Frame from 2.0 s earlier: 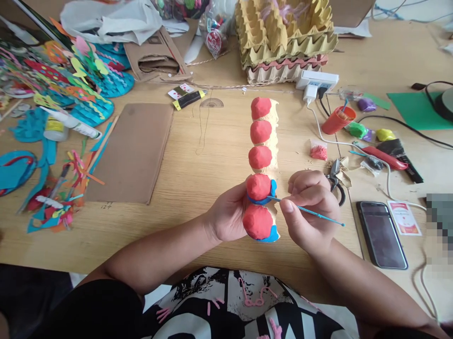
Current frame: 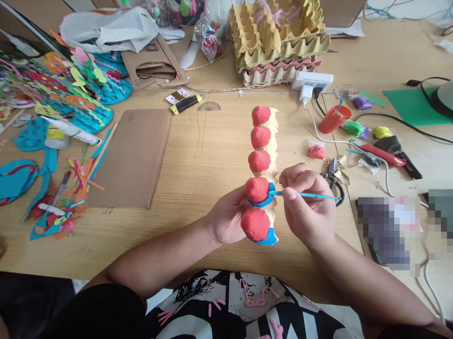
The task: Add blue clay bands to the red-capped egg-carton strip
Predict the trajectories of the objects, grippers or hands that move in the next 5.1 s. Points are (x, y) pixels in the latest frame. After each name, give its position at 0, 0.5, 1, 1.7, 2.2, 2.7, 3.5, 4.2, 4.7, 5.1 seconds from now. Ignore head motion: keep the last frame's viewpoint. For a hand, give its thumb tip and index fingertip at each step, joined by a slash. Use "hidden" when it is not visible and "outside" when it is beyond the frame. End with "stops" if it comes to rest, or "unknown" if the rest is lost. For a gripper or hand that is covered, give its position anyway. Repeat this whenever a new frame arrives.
red-capped egg-carton strip: (262, 162) (264, 164) (262, 162) (258, 158) (251, 153) (256, 154) (261, 150) stops
thin blue sculpting tool: (306, 195) (305, 194) (300, 190) (296, 189) (284, 180) (279, 187) stops
left hand: (263, 185)/(261, 195) (261, 184)/(264, 195) (261, 183)/(261, 193) (257, 175)/(251, 188) (247, 161)/(252, 171) (249, 161)/(255, 172) (251, 169)/(254, 181) (250, 167)/(253, 182) (249, 167)/(253, 183) (252, 171)/(256, 181)
right hand: (282, 189)/(291, 197) (282, 187)/(291, 196) (278, 187)/(286, 194) (275, 185)/(284, 191) (271, 169)/(263, 175) (264, 186)/(261, 180) (266, 183)/(265, 175) stops

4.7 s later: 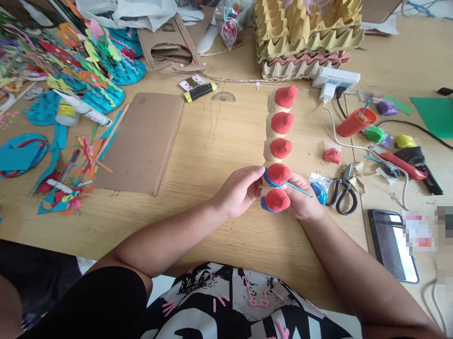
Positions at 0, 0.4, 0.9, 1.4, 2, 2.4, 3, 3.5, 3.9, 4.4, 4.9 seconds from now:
red-capped egg-carton strip: (278, 150) (279, 150) (283, 146) (274, 144) (287, 158) (290, 160) stops
thin blue sculpting tool: (294, 187) (294, 187) (295, 186) (315, 177) (311, 196) (307, 191) (308, 191) (306, 190) stops
left hand: (266, 164)/(267, 181) (269, 169)/(270, 179) (271, 180)/(276, 175) (267, 178)/(273, 170) (275, 192)/(282, 184) (276, 196)/(283, 192) (275, 195)/(282, 192) (276, 194)/(282, 192) (276, 194)/(281, 193) (276, 194)/(280, 194) (278, 194)/(277, 198)
right hand: (280, 184)/(276, 176) (281, 185)/(278, 176) (283, 183)/(277, 176) (307, 160)/(303, 164) (287, 196)/(287, 196) (284, 190)/(284, 189) (285, 185)/(285, 186) (284, 184)/(285, 184) (284, 184)/(286, 185) (283, 183)/(285, 184) (284, 180)/(285, 184)

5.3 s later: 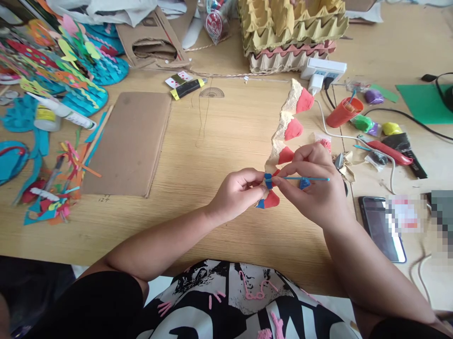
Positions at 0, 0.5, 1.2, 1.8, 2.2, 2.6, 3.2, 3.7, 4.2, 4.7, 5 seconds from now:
red-capped egg-carton strip: (282, 154) (282, 156) (280, 153) (267, 138) (273, 140) (274, 141) (275, 142) (275, 142) (280, 145) (284, 153) (287, 153)
thin blue sculpting tool: (299, 178) (298, 178) (305, 178) (300, 204) (300, 204) (302, 204) (307, 206) (307, 204) (312, 199) (310, 191) (313, 193)
left hand: (271, 187)/(272, 188) (272, 189)/(273, 190) (270, 188)/(275, 185) (266, 181)/(270, 177) (276, 190)/(277, 186) (277, 191)/(276, 188) (274, 187)/(278, 184) (274, 187)/(277, 184) (273, 189)/(278, 190) (270, 192)/(276, 198) (271, 193)/(277, 195)
right hand: (274, 174)/(277, 178) (277, 174)/(279, 177) (278, 174)/(282, 176) (273, 185)/(283, 189) (276, 185)/(282, 190) (277, 182)/(283, 190) (279, 185)/(286, 193) (279, 184)/(286, 193) (279, 184)/(283, 186) (280, 178)/(286, 179) (279, 182)/(284, 184)

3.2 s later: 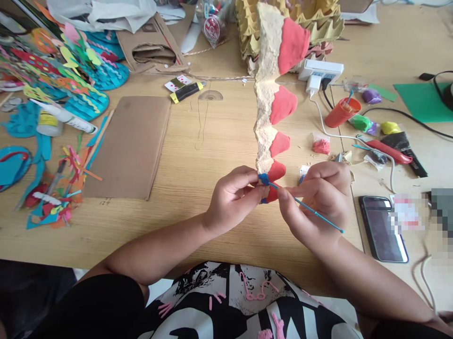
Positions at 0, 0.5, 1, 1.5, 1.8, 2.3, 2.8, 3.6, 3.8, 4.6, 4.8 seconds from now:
red-capped egg-carton strip: (272, 143) (272, 143) (277, 146) (282, 153) (284, 154) (285, 155) (279, 150) stops
thin blue sculpting tool: (305, 206) (304, 204) (310, 199) (308, 191) (311, 193) (309, 188) (308, 197) (318, 187) (308, 191) (302, 192) (302, 193)
left hand: (272, 188)/(276, 184) (272, 187)/(275, 184) (271, 190)/(276, 191) (269, 193)/(275, 198) (269, 193)/(276, 196) (271, 194)/(278, 199) (266, 191)/(271, 191) (264, 187)/(269, 184) stops
right hand: (277, 185)/(284, 193) (276, 185)/(284, 193) (277, 184)/(281, 186) (278, 179)/(283, 180) (277, 182)/(282, 185) (276, 180)/(283, 185) (276, 187)/(282, 189) (282, 179)/(291, 183) (278, 184)/(283, 186) (273, 185)/(275, 188) (274, 185)/(276, 191)

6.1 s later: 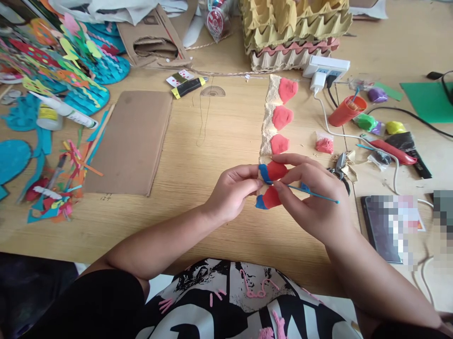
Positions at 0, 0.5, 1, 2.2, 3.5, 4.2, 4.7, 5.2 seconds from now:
thin blue sculpting tool: (304, 190) (340, 166) (316, 189) (307, 192) (304, 187) (328, 167) (306, 187) (305, 188)
left hand: (265, 182)/(271, 180) (261, 170)/(266, 168) (263, 176)/(268, 173) (267, 183)/(270, 181) (268, 186)/(273, 181) (258, 170)/(262, 168) stops
right hand: (276, 183)/(279, 188) (316, 157)/(319, 165) (283, 180)/(285, 183) (277, 187)/(278, 189) (277, 181)/(279, 187) (308, 161)/(310, 167) (275, 180)/(277, 181) (269, 185)/(277, 181)

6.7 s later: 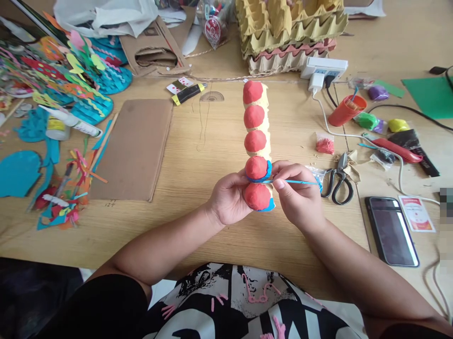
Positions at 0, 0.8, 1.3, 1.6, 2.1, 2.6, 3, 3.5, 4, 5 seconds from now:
right hand: (273, 182)/(275, 182) (269, 177)/(275, 175) (268, 177)/(273, 176) (269, 179)/(275, 178) (269, 177)/(278, 179) (271, 177)/(279, 180) (273, 179)/(278, 179) (274, 178)/(279, 180) (276, 177)/(280, 180) (278, 175)/(282, 179)

